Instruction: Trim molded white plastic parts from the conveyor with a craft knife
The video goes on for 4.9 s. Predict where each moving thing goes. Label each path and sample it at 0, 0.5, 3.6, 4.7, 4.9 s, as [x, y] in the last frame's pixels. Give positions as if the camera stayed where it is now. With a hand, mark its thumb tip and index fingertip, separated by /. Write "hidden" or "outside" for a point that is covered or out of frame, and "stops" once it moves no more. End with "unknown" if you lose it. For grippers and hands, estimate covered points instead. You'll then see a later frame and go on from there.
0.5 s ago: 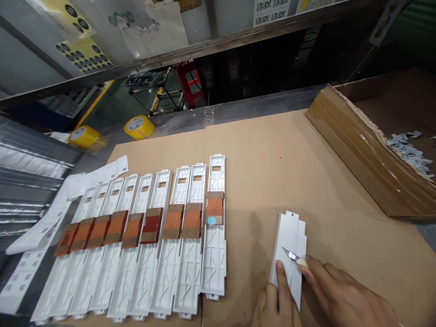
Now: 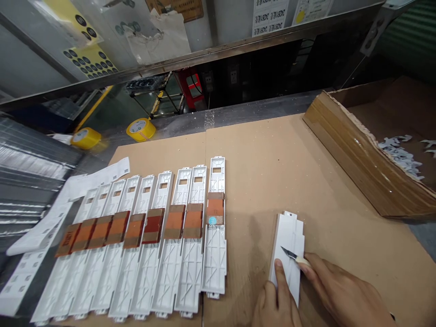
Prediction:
long white plastic part: [286, 277] [288, 276] [289, 276] [285, 297] [286, 304]
craft knife: [301, 261] [307, 257] [327, 229] [385, 304] [385, 304]
left hand: [286, 300]/[277, 269] [290, 308]/[279, 275] [286, 309]/[283, 273] [301, 313]/[279, 249] outside/[297, 281]
right hand: [303, 268]/[305, 270] [316, 263]/[307, 252] [332, 237]/[325, 228] outside/[296, 298] outside/[295, 299]

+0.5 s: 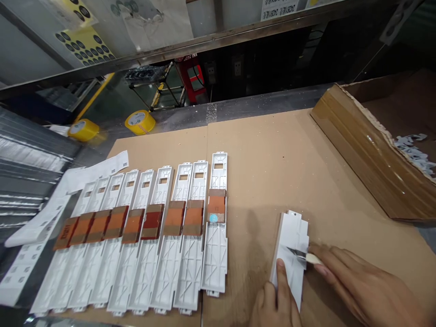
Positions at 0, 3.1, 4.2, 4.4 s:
long white plastic part: [288, 275] [289, 275] [286, 297] [288, 305]
craft knife: [312, 259] [334, 231] [394, 311] [394, 311]
left hand: [289, 307]/[280, 274] [285, 307]/[284, 272] [303, 315]/[281, 248] outside/[300, 283]
right hand: [321, 266]/[311, 253] [339, 239]/[331, 229] outside/[297, 299] outside/[296, 300]

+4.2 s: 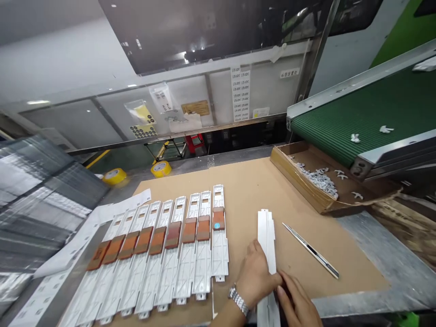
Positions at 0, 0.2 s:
left hand: [276, 274]/[262, 242] [278, 275]/[270, 251]

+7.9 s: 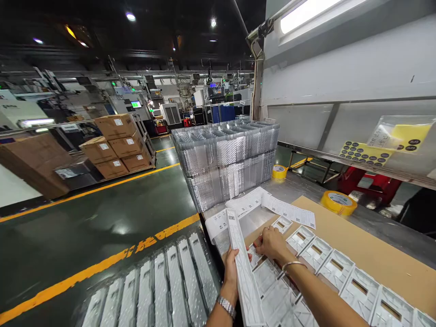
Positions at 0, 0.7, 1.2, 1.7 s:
long white plastic part: [244, 271] [245, 271] [266, 293] [279, 310]
brown taped block with markings: [256, 251] [275, 229] [269, 291] [283, 325]
left hand: [235, 241]/[241, 244] [235, 241]/[243, 245] [255, 283]/[262, 271] outside/[291, 307]
right hand: [258, 241]/[262, 235] [265, 225]/[265, 223] [272, 309]/[263, 264] [287, 311]/[285, 263]

